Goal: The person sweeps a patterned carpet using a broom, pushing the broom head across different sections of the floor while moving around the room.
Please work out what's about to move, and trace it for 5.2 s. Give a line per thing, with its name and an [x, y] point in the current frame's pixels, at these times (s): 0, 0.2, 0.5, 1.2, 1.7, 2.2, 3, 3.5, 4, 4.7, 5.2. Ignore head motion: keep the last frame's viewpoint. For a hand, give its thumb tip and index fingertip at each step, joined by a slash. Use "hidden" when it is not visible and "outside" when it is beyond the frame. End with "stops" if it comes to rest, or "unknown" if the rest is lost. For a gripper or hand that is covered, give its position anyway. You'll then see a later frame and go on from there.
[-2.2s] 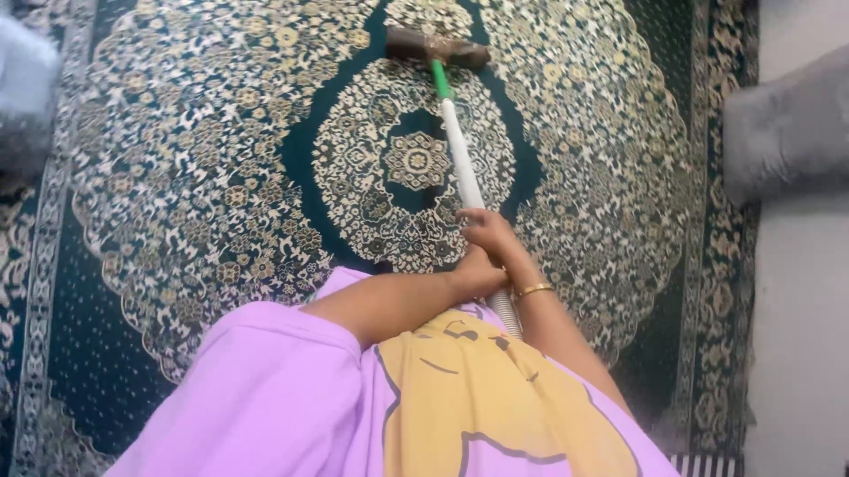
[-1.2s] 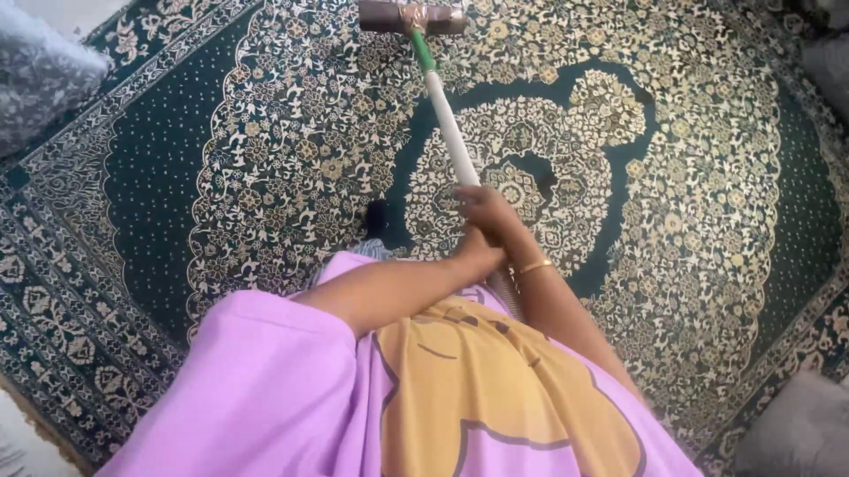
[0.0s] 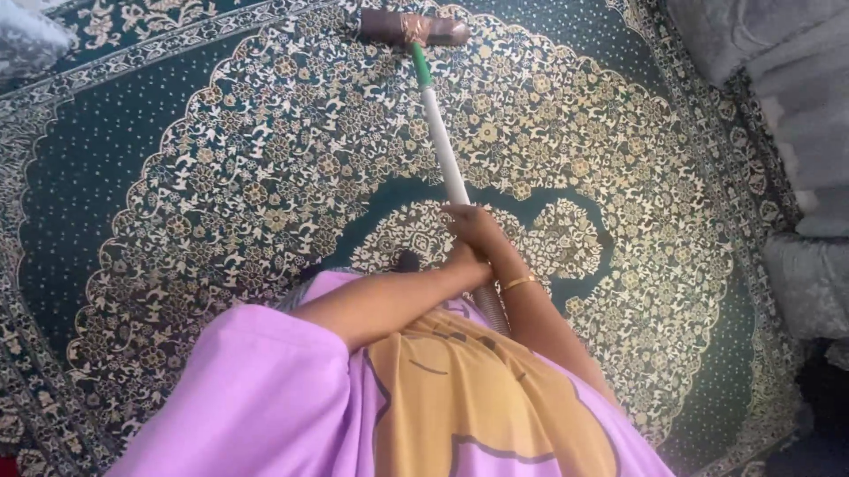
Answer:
broom with white and green handle and brown head: [438, 130] [446, 137] [432, 154] [405, 209] [421, 262] [451, 321] [444, 361] [401, 384] [382, 411] outside outside
right hand: [449, 224]/[444, 208] [456, 231]/[447, 216] [442, 250]/[434, 236] [409, 305]/[406, 285] [428, 357]/[422, 336] [456, 412]/[449, 389] [450, 449]/[443, 426] [397, 476]/[398, 449] outside/[377, 476] outside outside

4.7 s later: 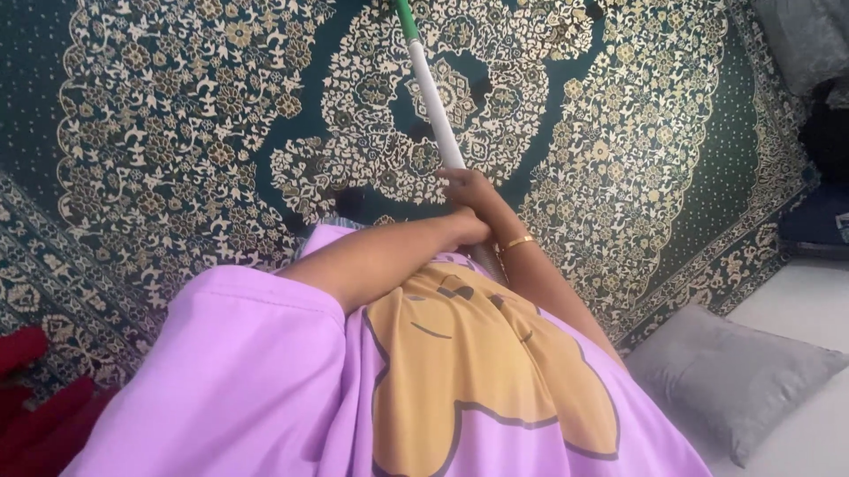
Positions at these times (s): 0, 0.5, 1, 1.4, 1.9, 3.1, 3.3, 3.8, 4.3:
broom with white and green handle and brown head: [430, 93] [449, 144] [457, 174] [440, 192] [402, 235] [432, 328] [438, 348] [450, 382] [428, 402]
right hand: [447, 193]/[438, 175] [466, 235]/[459, 218] [474, 266]/[465, 247] [455, 285]/[446, 265] [412, 330]/[406, 306] [442, 412]/[436, 388] [451, 432]/[444, 406] [460, 458]/[452, 435] outside/[432, 455]

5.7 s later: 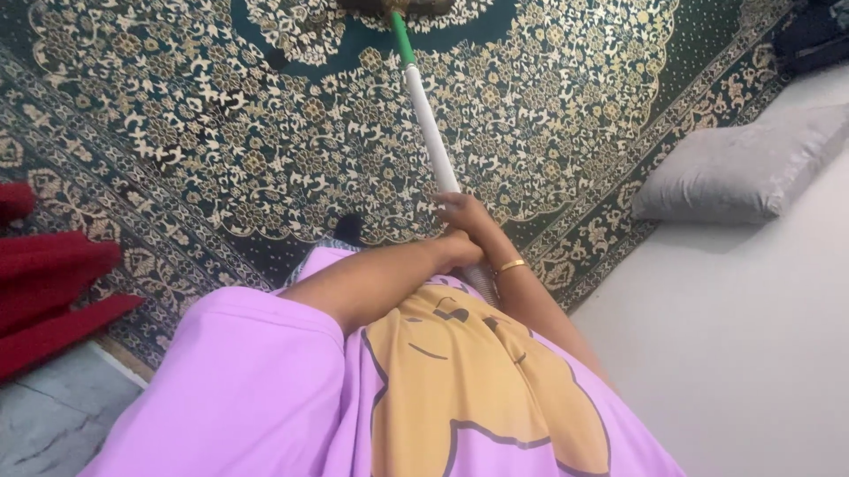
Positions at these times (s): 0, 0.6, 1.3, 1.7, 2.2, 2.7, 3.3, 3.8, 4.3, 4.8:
broom with white and green handle and brown head: [424, 113] [448, 172] [459, 188] [404, 105] outside outside outside outside outside outside
right hand: [440, 217]/[433, 198] [468, 269]/[456, 251] [482, 269]/[468, 248] [446, 200]/[432, 180] [339, 35]/[328, 21] outside outside outside outside outside

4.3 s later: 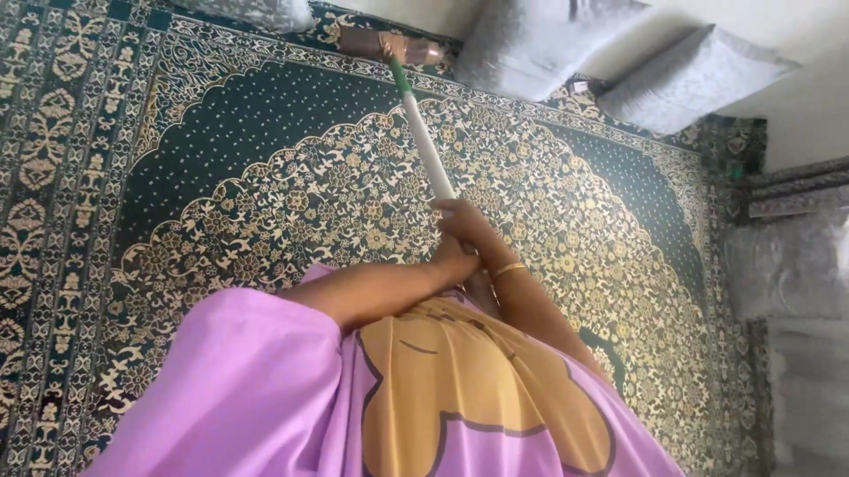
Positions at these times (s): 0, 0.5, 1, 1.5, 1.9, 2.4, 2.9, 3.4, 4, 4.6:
broom with white and green handle and brown head: [421, 130] [421, 76] [392, 51] [385, 69] [407, 118] [426, 165] [420, 187] [378, 209] [360, 221] [385, 273]
left hand: [485, 257]/[471, 235] [481, 191]/[464, 172] [432, 167]/[428, 161] [424, 185]/[421, 178] [451, 235]/[441, 225] [471, 282]/[459, 270] [461, 314]/[451, 298] [409, 347]/[406, 328] [386, 373]/[384, 352] [413, 422]/[409, 401]
right hand: [443, 225]/[433, 208] [435, 166]/[426, 153] [397, 143]/[391, 130] [388, 156]/[383, 142] [412, 206]/[404, 192] [432, 252]/[425, 238] [425, 275]/[415, 259] [375, 298]/[368, 283] [348, 321]/[348, 303] [376, 378]/[374, 355]

